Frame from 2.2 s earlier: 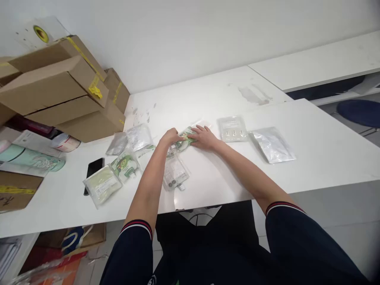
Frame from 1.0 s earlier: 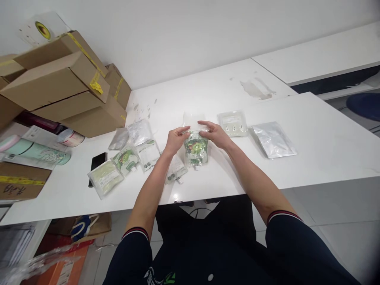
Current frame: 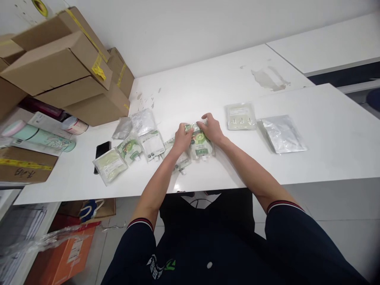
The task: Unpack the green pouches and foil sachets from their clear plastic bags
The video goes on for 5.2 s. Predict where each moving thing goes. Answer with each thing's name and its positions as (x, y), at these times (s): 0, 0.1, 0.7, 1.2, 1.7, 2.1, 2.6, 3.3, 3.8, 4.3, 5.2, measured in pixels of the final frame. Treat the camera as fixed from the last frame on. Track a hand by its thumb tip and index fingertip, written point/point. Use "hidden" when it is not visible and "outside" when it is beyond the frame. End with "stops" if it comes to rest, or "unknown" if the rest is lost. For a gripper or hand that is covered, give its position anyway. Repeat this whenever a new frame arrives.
green spout pouch: (201, 143) (201, 142) (202, 143) (203, 142) (203, 141) (183, 139) (184, 146) stops
large silver foil sachet: (283, 134) (283, 134) (283, 134) (278, 136) (223, 122) (191, 109) (183, 121) (175, 133) stops
pale green foil sachet: (240, 116) (240, 116) (240, 116) (240, 116) (240, 116) (240, 116) (240, 116) (207, 117) (199, 121) stops
white-backed spout pouch: (182, 161) (182, 161) (183, 155) (178, 156) (175, 160) (175, 160) (175, 160) (175, 160) (175, 160) (175, 160) (165, 159)
clear plastic bag: (200, 140) (201, 139) (202, 141) (203, 140) (202, 137) (166, 113) (153, 114) (138, 93) (121, 79) (230, 94) (241, 106)
clear plastic bag: (281, 132) (281, 132) (281, 132) (276, 133) (224, 117) (190, 101) (155, 108) (136, 92) (116, 78) (225, 94) (235, 106)
clear plastic bag with black marks: (240, 116) (240, 116) (240, 116) (240, 116) (240, 116) (240, 116) (240, 116) (204, 111) (127, 69) (238, 90) (238, 118)
clear plastic bag with black marks: (182, 159) (182, 159) (183, 153) (178, 155) (175, 159) (175, 159) (175, 159) (175, 159) (175, 159) (175, 159) (169, 155)
left hand: (190, 129)/(188, 127) (186, 134)/(185, 130) (188, 166)/(190, 150) (188, 134)/(185, 131) (194, 125)/(189, 125) (154, 101)/(156, 100) (143, 95)/(143, 89) (122, 77)/(119, 73) (99, 70)/(102, 56) (167, 150)/(157, 157) (156, 171)/(147, 174)
right hand: (199, 124)/(202, 120) (200, 125)/(202, 119) (199, 129)/(200, 125) (259, 132)/(267, 120) (227, 114)/(227, 100) (187, 93)/(190, 83) (164, 98)/(163, 88) (204, 91)/(201, 90) (142, 93)/(129, 41) (201, 81)/(196, 81) (172, 135)/(172, 153)

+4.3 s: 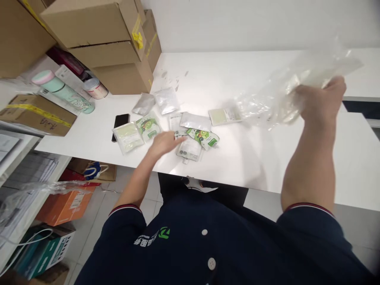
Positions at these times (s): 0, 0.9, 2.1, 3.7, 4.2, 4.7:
white-backed spout pouch: (190, 149) (186, 144) (202, 126) stops
white-backed spout pouch: (177, 125) (177, 125) (175, 129) (182, 136) stops
green spout pouch: (149, 127) (149, 127) (149, 127) (158, 120) (177, 129) (177, 129)
pale green foil sachet: (128, 137) (128, 137) (128, 137) hidden (148, 129) (145, 112)
clear plastic bag: (276, 99) (274, 112) (274, 112) hidden hidden hidden
clear plastic bag: (276, 99) (274, 112) hidden hidden hidden hidden
clear plastic bag with black marks: (291, 99) (266, 123) (266, 123) hidden hidden hidden
clear plastic bag with black marks: (190, 148) (187, 141) hidden (244, 106) stops
clear plastic bag: (149, 125) (149, 125) (149, 125) (156, 116) (185, 82) (215, 99)
clear plastic bag: (128, 137) (128, 137) (128, 137) hidden (150, 128) (149, 107)
left hand: (189, 135)/(177, 140) (175, 152)/(165, 153) (177, 122)/(170, 120) (149, 103)/(149, 108) (143, 111)/(140, 115) (142, 103)/(137, 107)
right hand: (258, 80)/(248, 77) (199, 123)/(192, 139) unknown

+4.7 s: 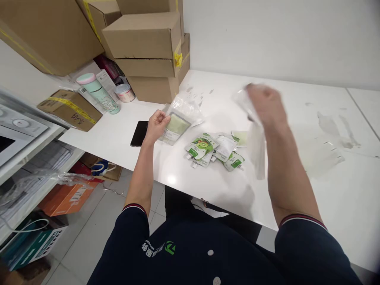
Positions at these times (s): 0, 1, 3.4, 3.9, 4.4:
green spout pouch: (201, 148) (201, 148) (201, 148) (218, 142) (223, 140)
pale green foil sachet: (176, 127) (182, 140) (180, 138) (204, 129) (216, 125)
clear plastic bag: (252, 127) (247, 137) hidden (306, 139) (309, 140)
clear plastic bag: (178, 121) (173, 115) hidden (295, 140) (295, 140)
left hand: (172, 117)/(166, 119) (159, 113)/(159, 118) (175, 143)/(167, 135) (223, 149)/(208, 133) (217, 143)/(211, 134)
right hand: (246, 86)/(238, 93) (258, 116)/(271, 117) unknown

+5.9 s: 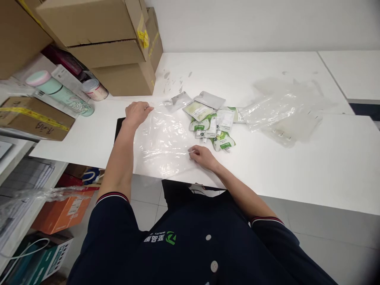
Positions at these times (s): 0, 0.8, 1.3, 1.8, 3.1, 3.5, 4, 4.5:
pale green foil sachet: (198, 110) (195, 109) (179, 159) (180, 156) (173, 158) (167, 142) (173, 143) (175, 151)
clear plastic bag: (163, 142) (165, 144) (165, 144) (165, 144) (163, 144) (162, 134) (162, 135) (163, 142)
left hand: (152, 108)/(149, 111) (161, 179)/(168, 169) (159, 178)/(163, 174) (163, 179)/(167, 176) (155, 167)/(159, 169) (145, 135)/(146, 135) (163, 155)/(168, 139) (158, 157)/(168, 148)
right hand: (190, 154)/(188, 151) (202, 115)/(202, 113) (188, 146)/(193, 152) (187, 144)/(190, 145) (189, 159)/(182, 156) (177, 137)/(183, 141) (174, 135)/(180, 128) (185, 157)/(176, 146)

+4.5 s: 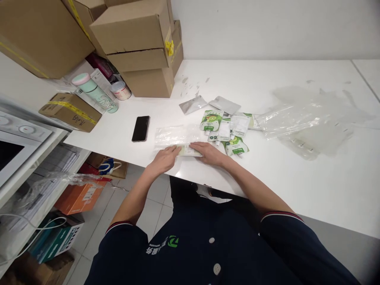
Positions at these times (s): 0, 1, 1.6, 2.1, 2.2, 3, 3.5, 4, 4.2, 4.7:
pale green foil sachet: (187, 150) (183, 147) (186, 152) (191, 155) (191, 155) (188, 155) (166, 131) (164, 125) (164, 124) (164, 127)
clear plastic bag: (177, 140) (175, 145) (184, 145) (190, 147) (190, 146) (188, 153) (166, 131) (164, 125) (164, 124) (164, 127)
clear plastic bag: (292, 120) (292, 120) (292, 120) (292, 120) (292, 120) (292, 120) (292, 120) (292, 120) (299, 120) (334, 98)
left hand: (171, 154)/(180, 147) (179, 154)/(184, 146) (178, 146)/(174, 142) (186, 141)/(185, 136) (186, 142)/(185, 135) (182, 143)/(178, 139) (166, 127)/(160, 122) (160, 122)/(162, 118) (161, 124)/(162, 120) (186, 120)/(185, 112)
right hand: (196, 156)/(188, 145) (190, 142)/(189, 135) (190, 157)/(195, 154) (200, 140)/(198, 135) (200, 138)/(198, 132) (192, 137)/(190, 138) (190, 148)/(189, 140) (263, 128)/(277, 116) (274, 133)/(273, 128) (341, 105)/(335, 111)

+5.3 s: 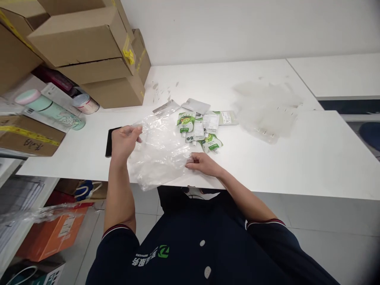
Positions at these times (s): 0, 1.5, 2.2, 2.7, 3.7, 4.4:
green spout pouch: (186, 123) (199, 109) (177, 170) (176, 169) (176, 154) (177, 154)
clear plastic bag: (160, 150) (162, 155) (162, 155) (162, 155) (171, 142) (169, 143)
left hand: (143, 129)/(143, 136) (161, 165)/(161, 157) (168, 191)/(165, 179) (163, 187)/(168, 180) (164, 142)/(164, 147) (165, 164)/(168, 150)
right hand: (186, 166)/(192, 166) (205, 110)/(203, 112) (189, 160)/(188, 163) (189, 178)/(182, 167) (185, 149)/(188, 150) (185, 168)/(180, 150)

